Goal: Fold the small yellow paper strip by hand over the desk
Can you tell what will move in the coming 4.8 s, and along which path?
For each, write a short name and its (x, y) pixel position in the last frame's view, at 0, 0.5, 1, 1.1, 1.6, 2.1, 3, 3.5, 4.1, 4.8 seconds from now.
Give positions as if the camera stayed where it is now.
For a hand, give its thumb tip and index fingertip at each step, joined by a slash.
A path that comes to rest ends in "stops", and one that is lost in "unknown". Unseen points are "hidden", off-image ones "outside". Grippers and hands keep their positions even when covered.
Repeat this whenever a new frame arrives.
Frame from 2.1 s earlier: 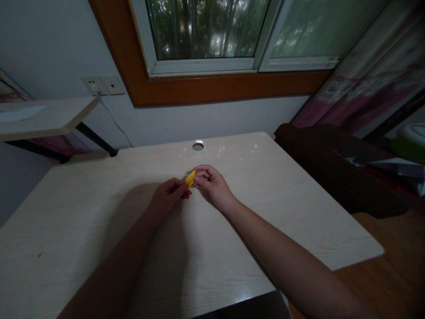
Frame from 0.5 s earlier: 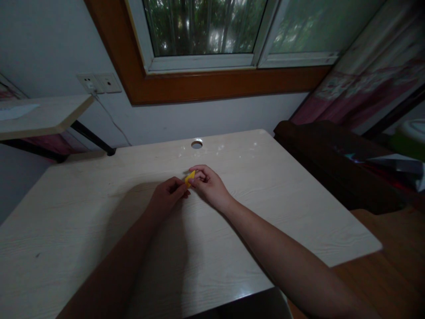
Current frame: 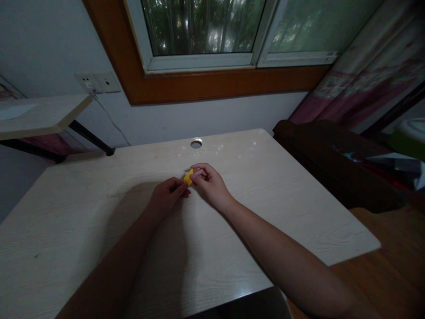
left hand: (188, 184)/(187, 189) (188, 184)/(187, 189) (188, 183)/(186, 188) (188, 184)/(186, 187) (186, 184)/(185, 187) (187, 184)/(186, 186) (175, 175)/(175, 177) (182, 182)/(182, 181) (179, 183)/(180, 182) (182, 183)/(183, 176)
right hand: (192, 176)/(192, 168) (190, 178)/(192, 168) (190, 178)/(194, 167) (190, 178)/(194, 167) (194, 173)/(199, 164) (189, 179)/(192, 172) (188, 180)/(187, 176) (188, 182)/(187, 180) (190, 179)/(191, 175) (188, 181)/(188, 175)

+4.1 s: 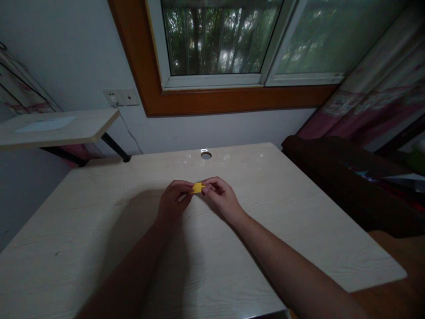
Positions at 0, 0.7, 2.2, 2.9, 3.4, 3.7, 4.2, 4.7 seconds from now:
small folded yellow paper: (197, 188) (197, 188) (199, 189) (196, 200) (193, 192) stops
right hand: (203, 189)/(204, 186) (201, 192)/(201, 185) (204, 186)/(202, 190) (198, 197)/(201, 191) (197, 200)/(195, 194) (200, 195)/(197, 190) stops

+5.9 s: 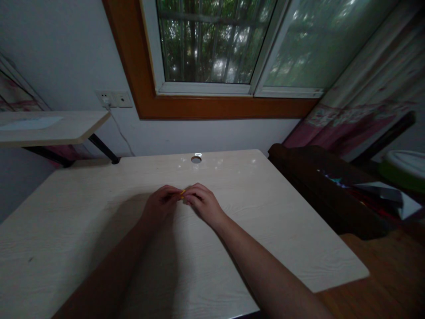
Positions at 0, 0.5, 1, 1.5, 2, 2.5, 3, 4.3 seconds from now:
right hand: (188, 196)/(183, 197) (188, 196)/(185, 193) (185, 199)/(186, 188) (185, 198)/(185, 189) (187, 197)/(182, 198) (188, 195)/(184, 197) (188, 194)/(185, 195) (188, 194)/(187, 193)

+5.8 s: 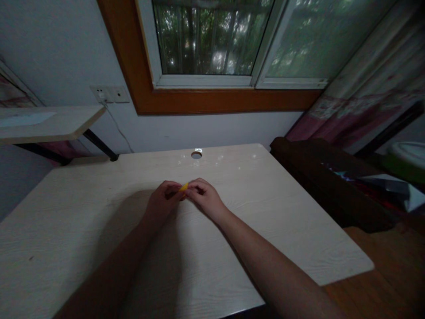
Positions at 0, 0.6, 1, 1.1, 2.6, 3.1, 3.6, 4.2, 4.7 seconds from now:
small folded yellow paper: (184, 188) (184, 191) (185, 192) (185, 192) (184, 193) (185, 194) stops
left hand: (184, 193)/(180, 188) (184, 192)/(182, 191) (184, 192)/(182, 192) (184, 192)/(182, 192) (186, 193)/(178, 176) (187, 194)/(180, 178) (188, 196)/(183, 180) stops

